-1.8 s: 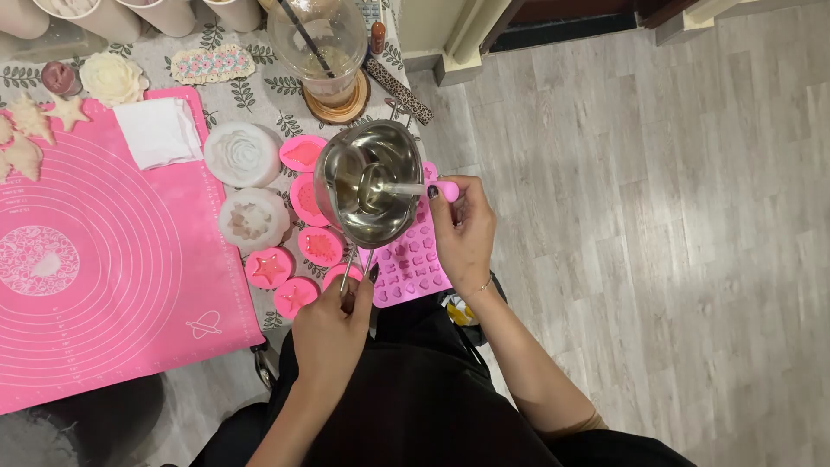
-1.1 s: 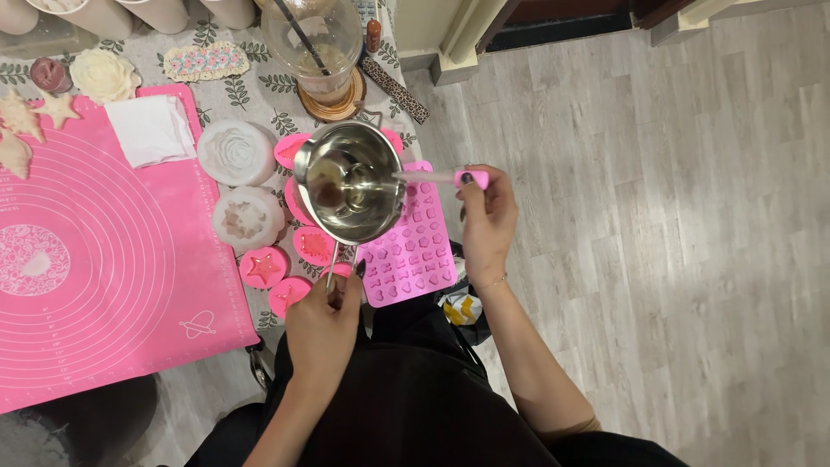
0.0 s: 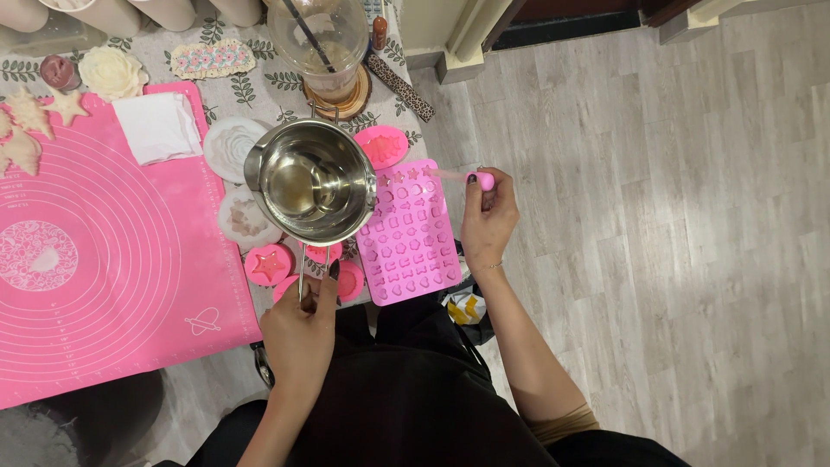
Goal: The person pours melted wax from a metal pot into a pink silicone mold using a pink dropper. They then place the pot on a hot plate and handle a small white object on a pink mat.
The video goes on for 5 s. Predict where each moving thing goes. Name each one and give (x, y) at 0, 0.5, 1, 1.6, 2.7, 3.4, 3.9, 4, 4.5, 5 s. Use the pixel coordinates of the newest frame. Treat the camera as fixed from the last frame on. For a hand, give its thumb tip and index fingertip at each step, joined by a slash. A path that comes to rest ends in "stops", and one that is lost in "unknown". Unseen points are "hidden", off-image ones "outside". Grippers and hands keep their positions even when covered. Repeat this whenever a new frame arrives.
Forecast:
stainless steel melting pot: (311, 182) (309, 181) (304, 183) (303, 185) (302, 185) (289, 188) (275, 188) (274, 189) (267, 188) (265, 192)
pink dropper: (464, 178) (463, 177) (462, 176) (473, 175) (473, 174) (458, 180) (415, 180) (411, 182) (409, 182) (398, 186)
left hand: (331, 281)/(324, 295) (328, 279)/(320, 298) (324, 280)/(318, 302) (324, 284)/(318, 301) (324, 283)/(317, 304) (315, 284)/(312, 299) (306, 283)/(305, 300) (304, 285)/(305, 301) (300, 282)/(300, 300) (298, 283)/(298, 304)
right hand: (475, 178)/(478, 175) (475, 178)/(478, 176) (474, 176)/(477, 174) (490, 178)/(490, 174) (490, 177)/(491, 173) (479, 184)/(479, 180) (427, 183)/(431, 176) (424, 185)/(428, 176) (422, 184)/(426, 177) (408, 188)/(413, 180)

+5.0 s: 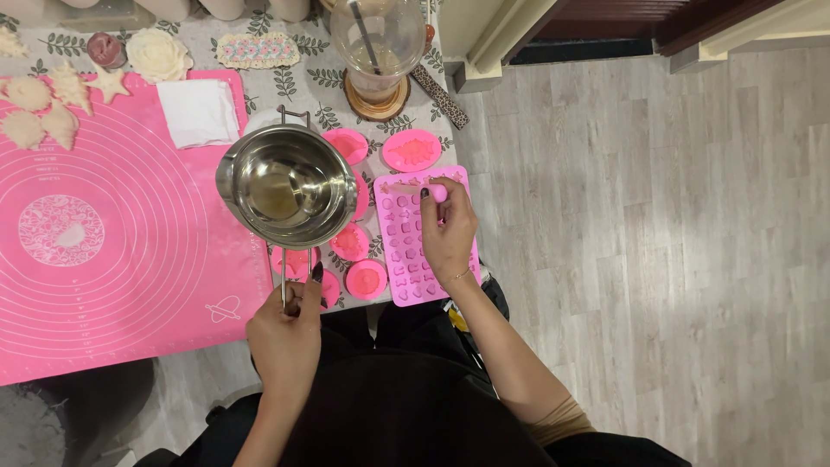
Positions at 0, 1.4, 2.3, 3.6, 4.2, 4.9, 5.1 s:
stainless steel melting pot: (288, 187) (340, 193) (303, 188) (282, 188) stops
pink dropper: (418, 191) (389, 193) (438, 198) (419, 206) (419, 205) (430, 201) (421, 206)
left hand: (314, 280)/(312, 301) (343, 292)/(334, 308) (318, 287)/(311, 297) (304, 290)/(302, 304) stops
right hand: (428, 193)/(432, 185) (410, 191)/(415, 194) (466, 198)/(462, 198) (428, 209)/(432, 203) (431, 209)/(435, 202) (451, 206)/(452, 200) (434, 209)/(436, 203)

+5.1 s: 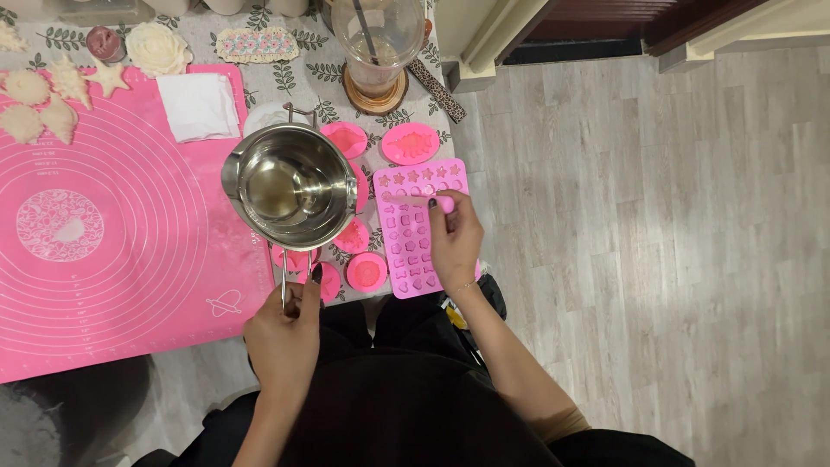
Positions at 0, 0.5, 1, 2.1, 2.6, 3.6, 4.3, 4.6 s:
stainless steel melting pot: (290, 185) (293, 189) (342, 192) (335, 188) (290, 188) (296, 192) stops
pink dropper: (423, 201) (430, 196) (391, 192) (412, 188) (443, 199) (436, 207) stops
left hand: (312, 282)/(308, 297) (313, 285)/(309, 299) (343, 293)/(337, 306) (341, 289)/(333, 303) (309, 287)/(303, 301) (314, 289)/(313, 307) stops
right hand: (435, 205)/(437, 199) (453, 200)/(452, 194) (410, 193)/(411, 186) (438, 191)/(439, 182) (468, 204)/(468, 197) (445, 211)/(448, 203) stops

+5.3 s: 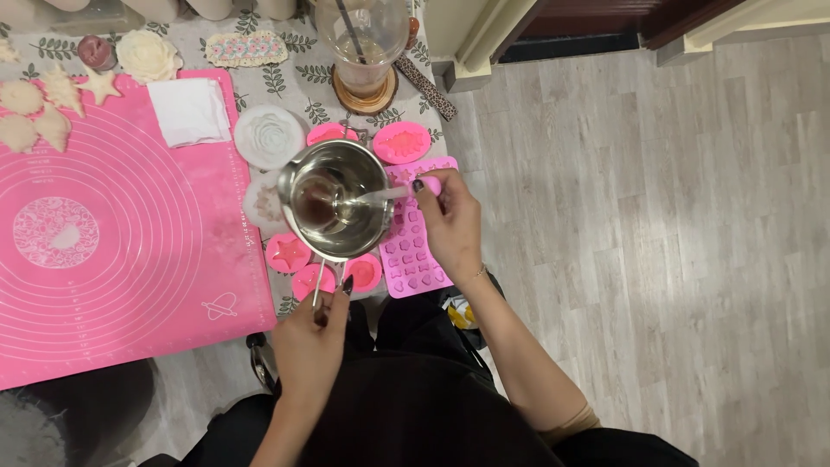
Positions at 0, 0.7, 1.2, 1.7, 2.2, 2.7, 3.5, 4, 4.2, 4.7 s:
stainless steel melting pot: (336, 198) (350, 196) (340, 194) (301, 196) (300, 195) (301, 195) (307, 196) (357, 197) stops
pink dropper: (402, 191) (398, 197) (412, 191) (441, 198) (440, 203) (439, 202) (448, 196) (415, 208) stops
left hand: (342, 294)/(336, 306) (350, 294)/(340, 312) (345, 290)/(336, 305) (318, 291)/(313, 302) (318, 291)/(315, 305) (320, 290)/(319, 304) (325, 291)/(324, 305) (357, 291)/(349, 304) stops
right hand: (421, 188)/(422, 185) (417, 196)/(420, 189) (438, 196)/(437, 184) (460, 203)/(462, 198) (449, 205)/(453, 199) (450, 205)/(453, 199) (472, 204)/(472, 197) (433, 213)/(434, 201) stops

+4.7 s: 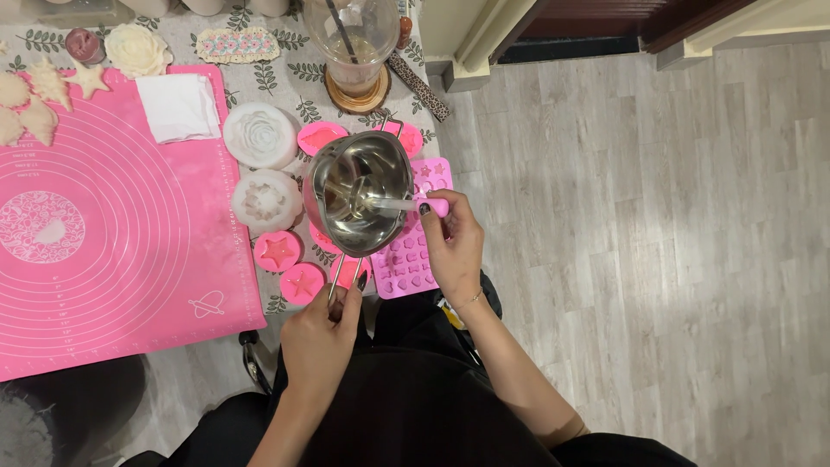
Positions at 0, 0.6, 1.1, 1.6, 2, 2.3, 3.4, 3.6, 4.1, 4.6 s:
stainless steel melting pot: (359, 193) (326, 189) (306, 187) (308, 188) (308, 189) (311, 190) (356, 196) (354, 193) (324, 191) (315, 190)
pink dropper: (410, 205) (454, 194) (450, 196) (445, 201) (445, 202) (444, 201) (402, 207) (407, 204) (455, 195) (445, 201)
left hand: (354, 289)/(344, 306) (337, 284)/(333, 296) (324, 282)/(322, 298) (325, 285)/(325, 300) (325, 286)/(326, 302) (327, 283)/(326, 300) (351, 291)/(340, 303) (351, 289)/(339, 304) (331, 287)/(322, 298) (325, 287)/(320, 301)
right hand: (426, 212)/(430, 198) (478, 205)/(477, 193) (463, 202)/(467, 195) (452, 207)/(455, 200) (453, 207)/(456, 201) (454, 207)/(455, 200) (414, 214)/(421, 201) (424, 213)/(428, 198) (471, 202)/(474, 196) (456, 206)/(460, 200)

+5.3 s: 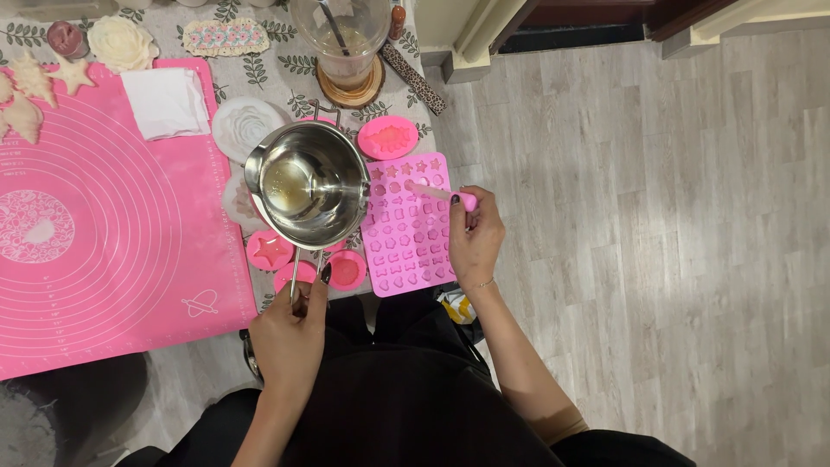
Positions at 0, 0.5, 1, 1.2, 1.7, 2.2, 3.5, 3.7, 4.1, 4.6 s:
stainless steel melting pot: (307, 184) (306, 184) (299, 187) (306, 186) (298, 187) (298, 188) (298, 188) (297, 186) (315, 190) (343, 190)
pink dropper: (445, 195) (451, 192) (463, 192) (444, 189) (435, 199) (447, 197) (433, 199) (444, 192) (406, 191) (390, 196)
left hand: (320, 283)/(316, 296) (320, 282)/(316, 295) (315, 284)/(312, 293) (321, 283)/(315, 294) (314, 284)/(310, 296) (313, 285)/(310, 295) (314, 284)/(310, 295) (315, 283)/(315, 297) (325, 285)/(319, 296) (339, 286)/(330, 299)
right hand: (457, 199)/(461, 192) (468, 198)/(470, 193) (486, 201)/(485, 193) (468, 199)/(468, 189) (448, 204)/(451, 197) (461, 200)/(464, 196) (439, 204)/(444, 195) (463, 197)/(463, 192) (433, 198)/(432, 185) (409, 202)/(412, 190)

